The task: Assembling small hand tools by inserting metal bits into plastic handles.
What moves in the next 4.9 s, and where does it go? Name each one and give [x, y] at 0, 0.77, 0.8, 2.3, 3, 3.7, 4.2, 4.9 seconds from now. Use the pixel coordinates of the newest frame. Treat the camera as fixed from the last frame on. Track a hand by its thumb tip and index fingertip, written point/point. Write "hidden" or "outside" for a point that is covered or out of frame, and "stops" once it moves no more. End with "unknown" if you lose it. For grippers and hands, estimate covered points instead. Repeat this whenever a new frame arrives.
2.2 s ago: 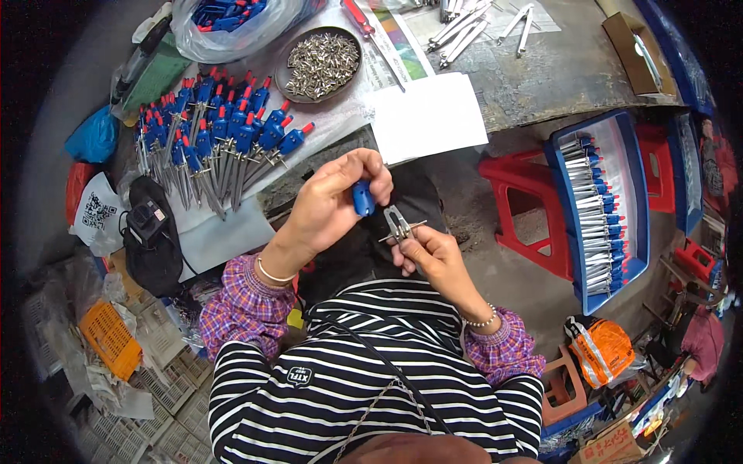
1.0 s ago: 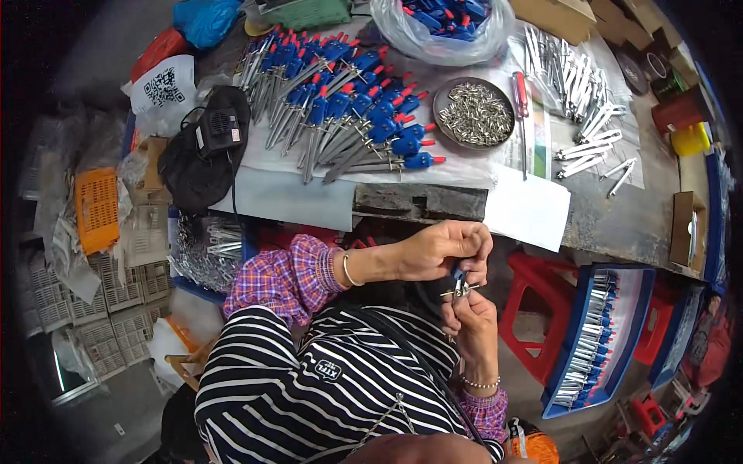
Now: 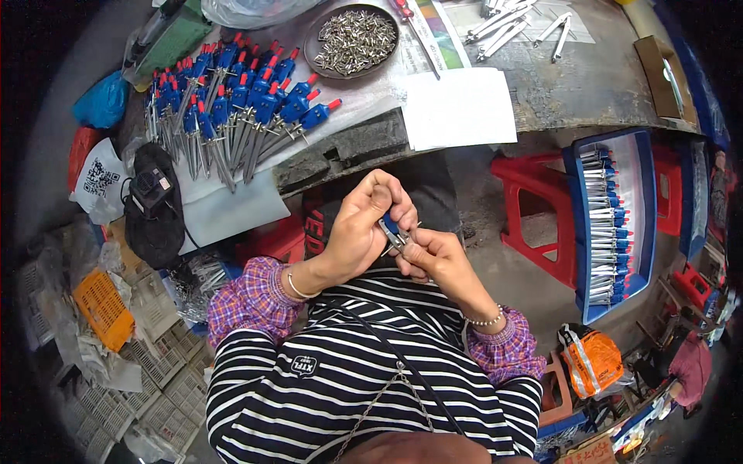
blue plastic compass head with red tip: [389, 223] [392, 231] [391, 232] [386, 238] [387, 236] stops
left hand: [387, 185]/[396, 197] [389, 243]/[402, 226] [386, 244]/[400, 225] [381, 247]/[390, 229] [382, 246]/[391, 226] [384, 246]/[394, 226] [385, 244]/[391, 224] [383, 245]/[400, 217]

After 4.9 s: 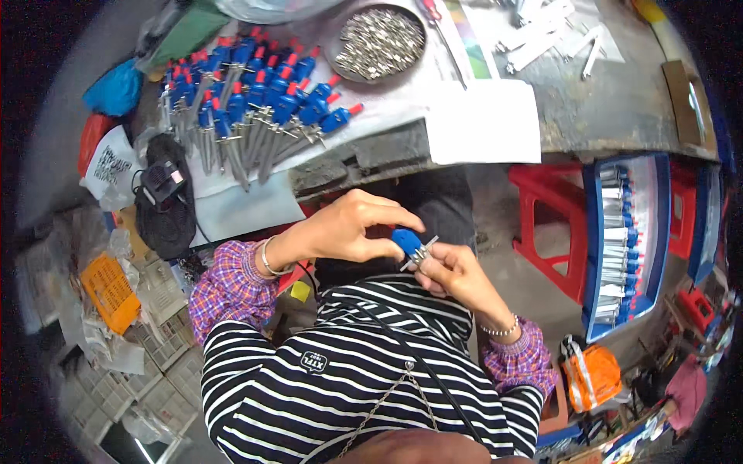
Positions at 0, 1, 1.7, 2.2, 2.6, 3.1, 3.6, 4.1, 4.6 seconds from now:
blue plastic compass head with red tip: [406, 241] [420, 229] [436, 198] [433, 205] [431, 206] [422, 213] [421, 217] [432, 208] [425, 210]
metal compass legs with cross screw: [423, 259] [434, 254] [444, 228] [438, 231] [438, 233] [434, 241] [433, 243] [443, 236] [437, 239]
left hand: [398, 255]/[417, 228] [377, 38]/[377, 32] [408, 175]/[415, 167] [420, 203]/[428, 195] [417, 205]/[427, 199] [411, 217]/[422, 195] [413, 219]/[421, 200] [359, 61]/[368, 38] [360, 43]/[362, 34]
right hand: [420, 262]/[411, 270] [429, 254]/[422, 260] [439, 233]/[428, 234] [434, 237]/[426, 246] [432, 241]/[424, 248] [434, 250]/[428, 239] [430, 249]/[425, 250] [439, 243]/[428, 238] [433, 244]/[423, 244]

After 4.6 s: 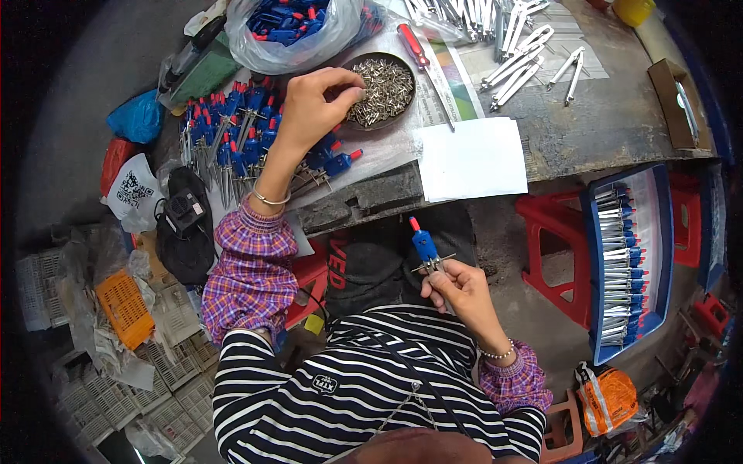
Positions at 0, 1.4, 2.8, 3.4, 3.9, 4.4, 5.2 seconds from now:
blue plastic compass head with red tip: [424, 245] [429, 237] [420, 245] [451, 227] [460, 194] stops
metal compass legs with cross screw: [435, 271] [437, 264] [430, 270] [458, 257] [466, 223] stops
red-handled screwdriver: [426, 70] [426, 70] [426, 70] [426, 70] [431, 66] [414, 124] [384, 186]
left hand: [358, 91]/[360, 82] [415, 235]/[419, 229] [414, 254]/[423, 227] [426, 177]/[447, 158] [430, 70]/[445, 71] [422, 139]/[428, 131] [460, 193]/[472, 182]
right hand: [432, 276]/[423, 276] [432, 270]/[422, 266] [427, 278]/[419, 284] [452, 261]/[440, 259] [462, 227]/[448, 225] [460, 223]/[447, 221] [458, 222]/[449, 232]

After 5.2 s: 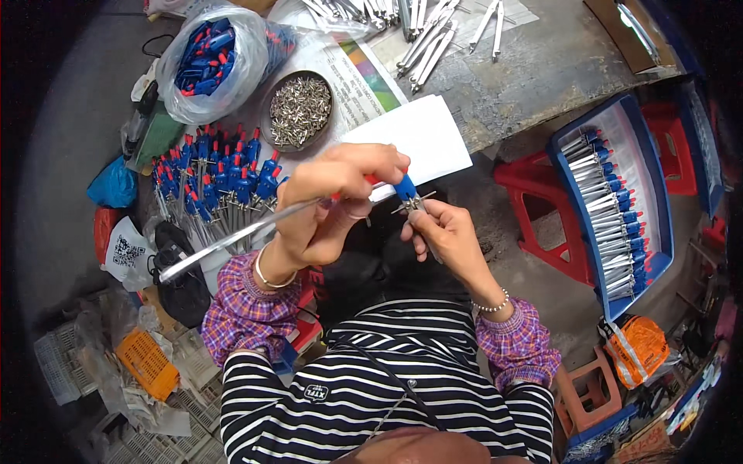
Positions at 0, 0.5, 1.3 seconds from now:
red-handled screwdriver: [304, 205] [299, 193] [355, 111]
left hand: [383, 189]/[386, 176] [368, 188]/[367, 169] [344, 105]/[362, 102]

